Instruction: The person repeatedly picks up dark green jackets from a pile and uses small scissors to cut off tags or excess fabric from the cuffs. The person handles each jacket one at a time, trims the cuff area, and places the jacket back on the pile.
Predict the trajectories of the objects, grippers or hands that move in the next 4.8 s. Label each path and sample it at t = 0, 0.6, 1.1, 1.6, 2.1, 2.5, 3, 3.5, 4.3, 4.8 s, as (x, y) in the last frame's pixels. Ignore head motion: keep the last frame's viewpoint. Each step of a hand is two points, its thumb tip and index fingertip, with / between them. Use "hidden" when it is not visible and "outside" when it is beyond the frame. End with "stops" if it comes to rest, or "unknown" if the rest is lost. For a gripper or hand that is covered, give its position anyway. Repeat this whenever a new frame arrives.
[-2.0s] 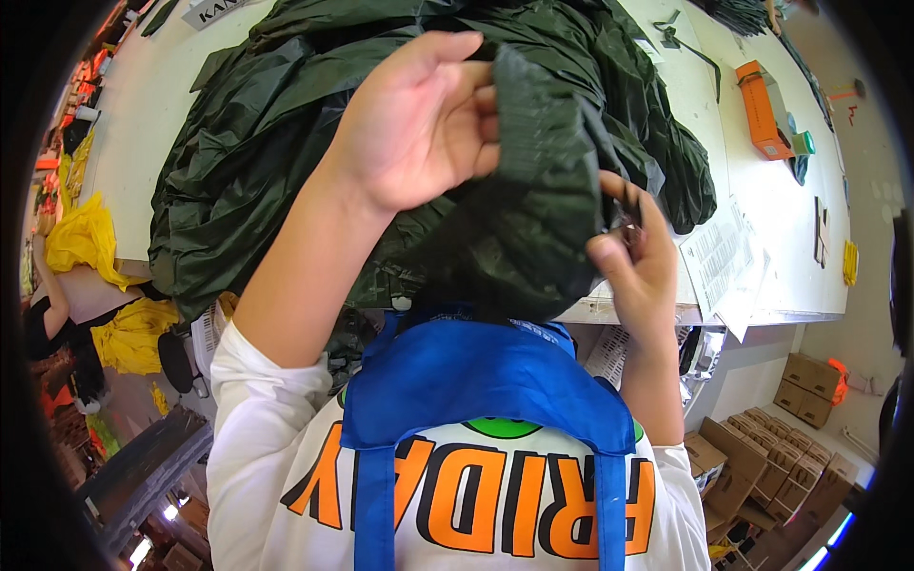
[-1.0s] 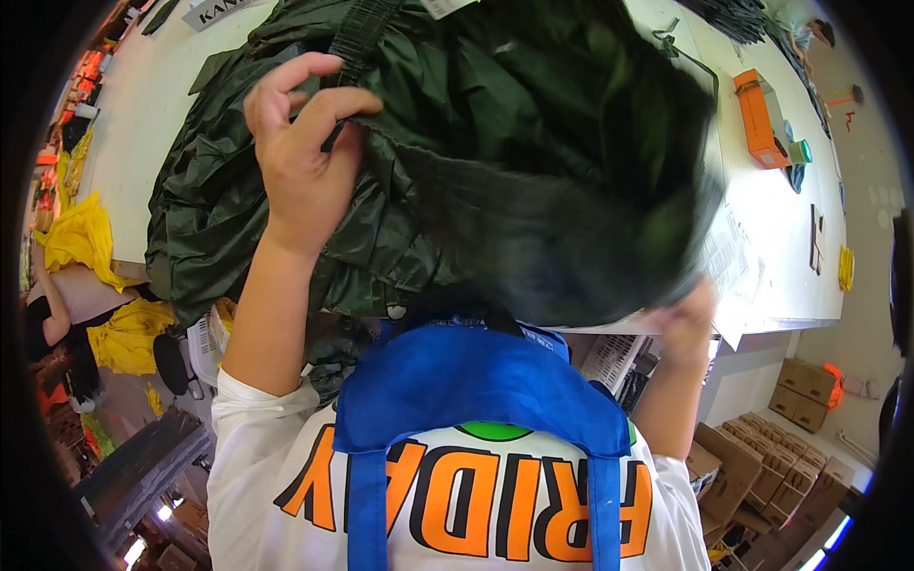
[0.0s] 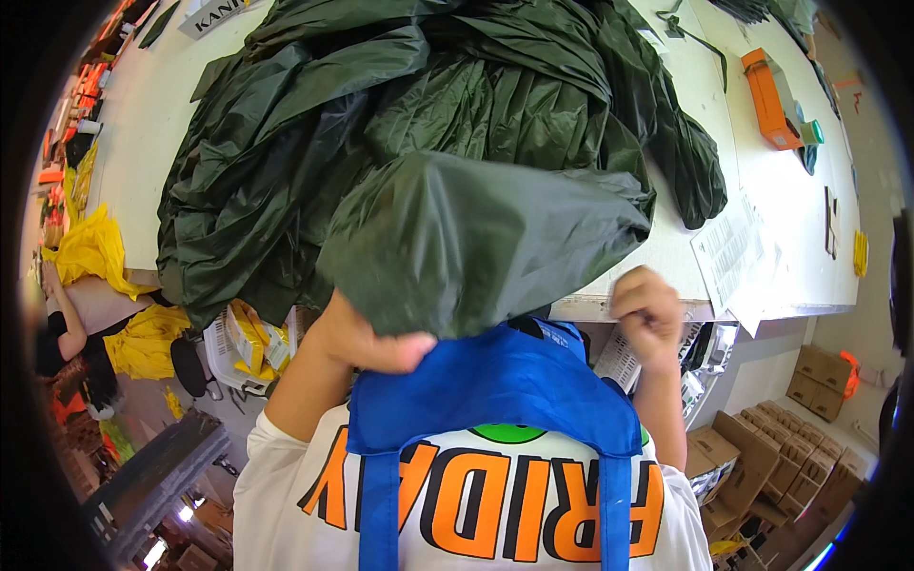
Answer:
small thread snips: (622, 272) (691, 191) (609, 140) (636, 165) (634, 232) (608, 245) (562, 268) (578, 217) (550, 214) (603, 205)
dark green garment with elastic band: (478, 236) (376, 205) (341, 94) stops
dark green garment with elastic band: hidden hidden (505, 168) (535, 165) (525, 153) (531, 183) (508, 193) (516, 186) stops
left hand: (419, 347)/(438, 284) (254, 340)/(207, 277) (90, 186)/(74, 175) (512, 262)/(483, 189) (484, 233)/(463, 171) (457, 248)/(473, 234) (462, 179)/(475, 173) (460, 175)/(474, 167) (458, 176)/(476, 167) (445, 177)/(477, 166)
right hand: (625, 313)/(618, 312) (672, 188)/(663, 172) (598, 142)/(584, 138) (625, 180)/(590, 165) (660, 181)/(637, 158) (666, 180)/(643, 173) (539, 298)/(578, 247) (549, 240)/(585, 197) (527, 236)/(561, 196) (569, 228)/(607, 183)

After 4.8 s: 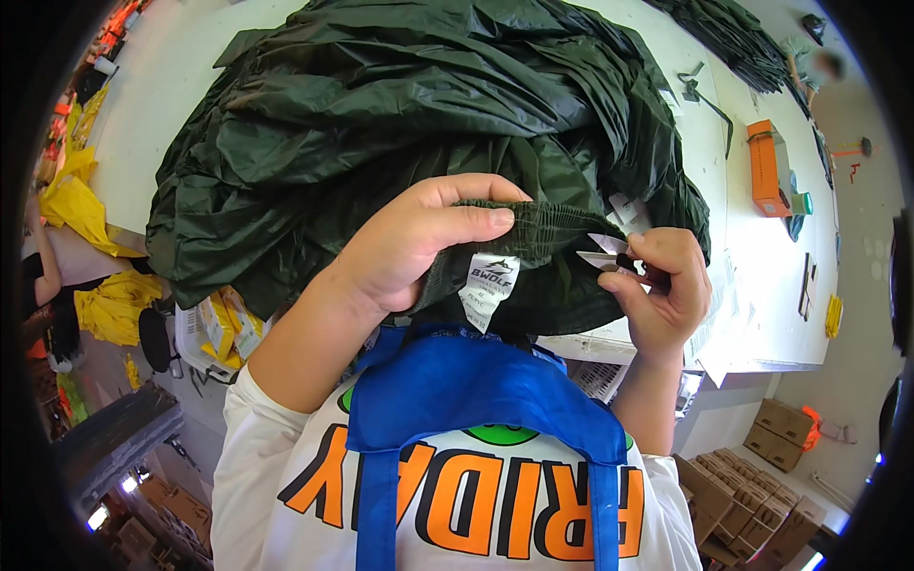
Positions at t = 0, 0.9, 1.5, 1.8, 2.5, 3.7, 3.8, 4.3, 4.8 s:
small thread snips: (626, 264) (585, 260) (593, 252) (605, 250) (584, 284) (609, 285) (570, 306) (541, 303) (649, 226)
dark green garment with elastic band: (543, 228) (545, 231) (537, 230) (542, 231) (548, 235) (506, 237) (507, 237) (496, 243) (365, 179)
left hand: (504, 218)/(528, 211) (521, 235)/(537, 234) (522, 233)/(540, 235) (524, 224)/(544, 226) (540, 234)/(538, 214) (468, 304)/(463, 312) (468, 296)/(463, 312) (475, 294)/(465, 321) (142, 48)/(136, 44)
right hand: (592, 279)/(633, 247) (569, 278)/(603, 250) (569, 269)/(605, 241) (577, 266)/(614, 241) (566, 302)/(602, 270) (618, 303)/(592, 270) (555, 326)/(568, 299) (520, 318)/(534, 301) (624, 246)/(614, 235)

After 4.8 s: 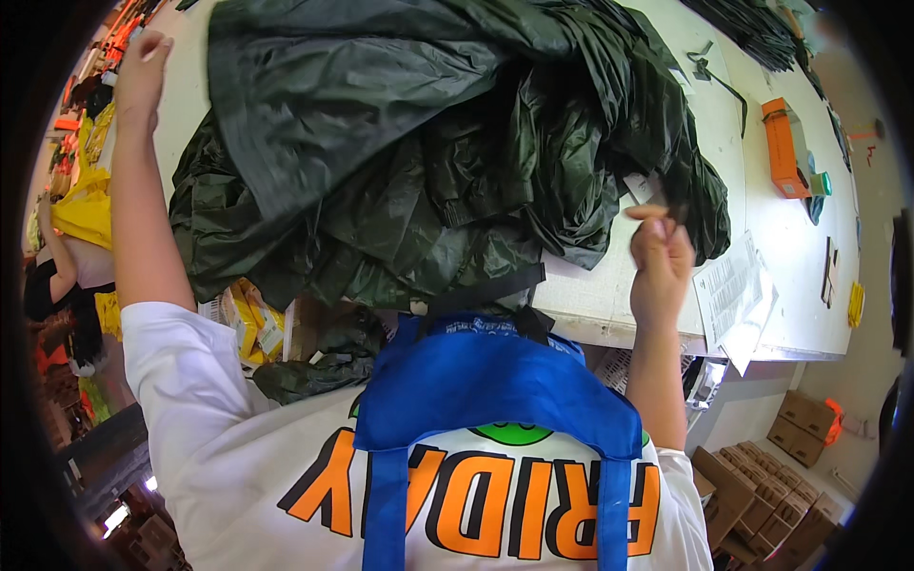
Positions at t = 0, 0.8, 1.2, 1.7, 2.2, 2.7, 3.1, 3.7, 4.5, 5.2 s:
small thread snips: (665, 204) (694, 199) (685, 281) (641, 232) (602, 278) (613, 275) (600, 258) (612, 264) (602, 254) (625, 240)
dark green garment with elastic band: (528, 164) (580, 154) (582, 212) (561, 248) (543, 239) (545, 238) (547, 238) (547, 236) (549, 235) (547, 227)
left hand: (166, 41)/(159, 39) (521, 227)/(512, 162) (503, 265)/(541, 208) (535, 269)/(542, 264) (521, 235)/(533, 233) (524, 237)/(539, 237) (525, 242)/(543, 236) (524, 239)/(541, 233) (528, 249)/(545, 243) (498, 269)/(506, 270)
right hand: (641, 224)/(631, 214) (695, 194)/(652, 153) (689, 278)/(646, 236) (618, 264)/(602, 248) (584, 295)/(611, 255) (590, 287)/(617, 258) (589, 277)/(610, 242) (590, 274)/(611, 246) (582, 270)/(608, 240) (555, 324)/(569, 236)

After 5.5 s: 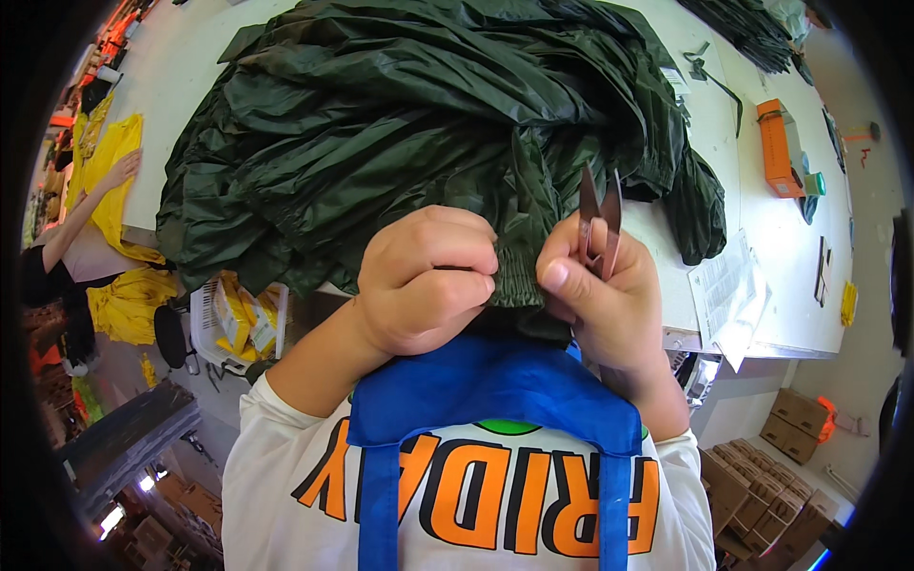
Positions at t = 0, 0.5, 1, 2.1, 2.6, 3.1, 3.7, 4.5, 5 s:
small thread snips: (598, 221) (602, 252) (552, 284) (573, 277) (590, 264) (629, 225) (660, 203) (635, 239) (649, 252)
dark green garment with elastic band: (521, 236) (521, 243) (519, 242) (523, 241) (523, 238) (555, 249) (530, 233) (376, 117) (376, 117)
dark green garment with elastic band: hidden hidden hidden hidden hidden hidden hidden (533, 208) (560, 213)
left hand: (493, 279)/(487, 285) (502, 283)/(454, 271) (510, 296)/(458, 269) (507, 293)/(455, 267) (502, 273)/(466, 249) (526, 252)/(515, 214) (472, 178)/(483, 124) unknown
right hand: (542, 275)/(549, 273) (603, 280)/(578, 228) (546, 315)/(547, 264) (562, 307)/(561, 260) (572, 326)/(574, 247) (603, 246)/(602, 240) (647, 214)/(613, 208) (614, 234)/(602, 228) (627, 239)/(603, 229)

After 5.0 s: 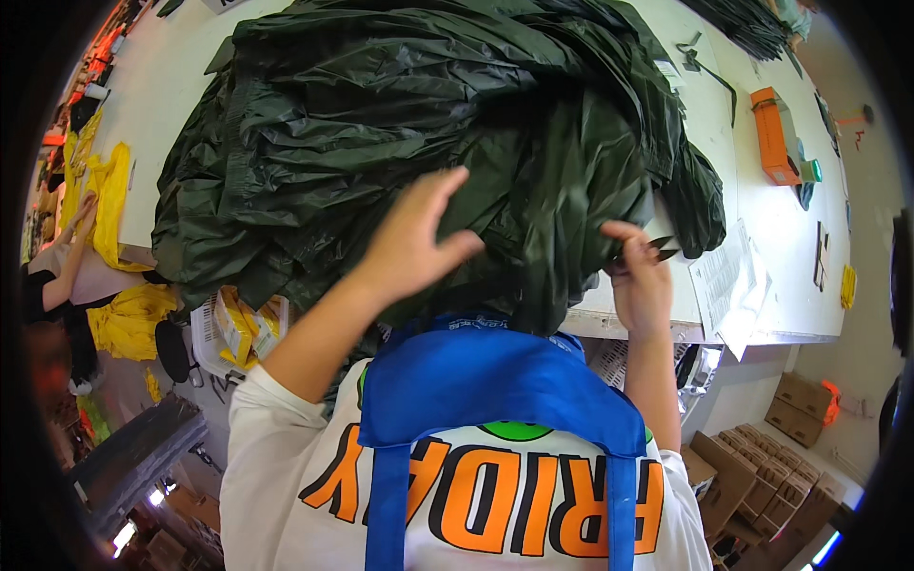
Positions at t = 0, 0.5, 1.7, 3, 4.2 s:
small thread snips: (654, 251) (660, 320) (593, 283) (586, 282) (597, 254)
dark green garment with elastic band: (564, 214) (508, 260) (522, 301) (538, 319) (544, 287)
left hand: (471, 245)/(465, 173) (493, 321)/(513, 284) (518, 295)/(530, 248) (541, 295)/(542, 271) (543, 278)/(548, 252)
right hand: (632, 239)/(607, 229) (631, 283)/(625, 236) (548, 288)/(561, 236) (583, 299)/(602, 267) (598, 268)/(602, 250)

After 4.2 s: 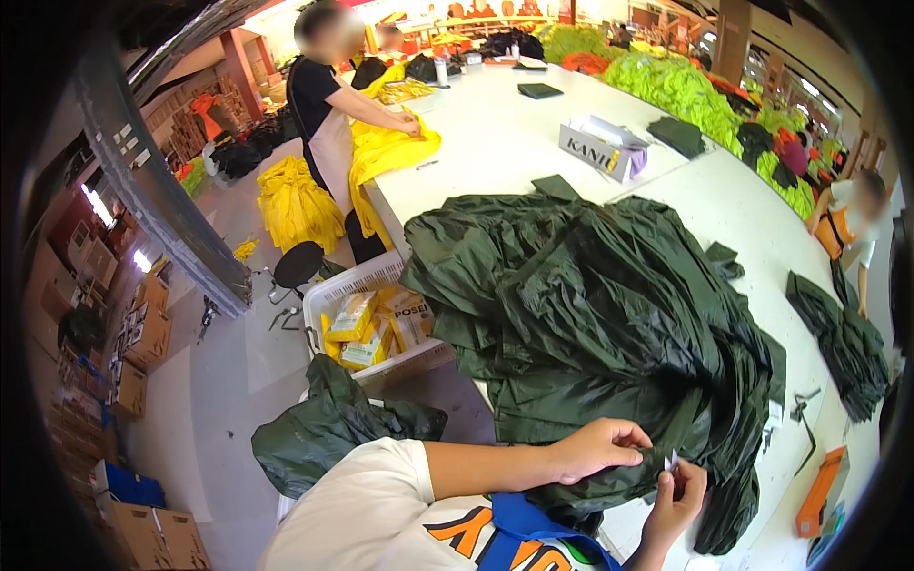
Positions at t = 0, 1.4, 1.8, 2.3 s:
small thread snips: (671, 465) (641, 510) (721, 491) (730, 511)
dark green garment with elastic band: (628, 471) (645, 433) (694, 438) (677, 476)
left hand: (639, 459)/(649, 450) (647, 393)/(658, 356) (654, 498)/(704, 439) (660, 460)/(686, 455)
right hand: (667, 472)/(674, 467) (623, 486)/(669, 451) (680, 472)/(720, 425) (705, 496)/(707, 472)

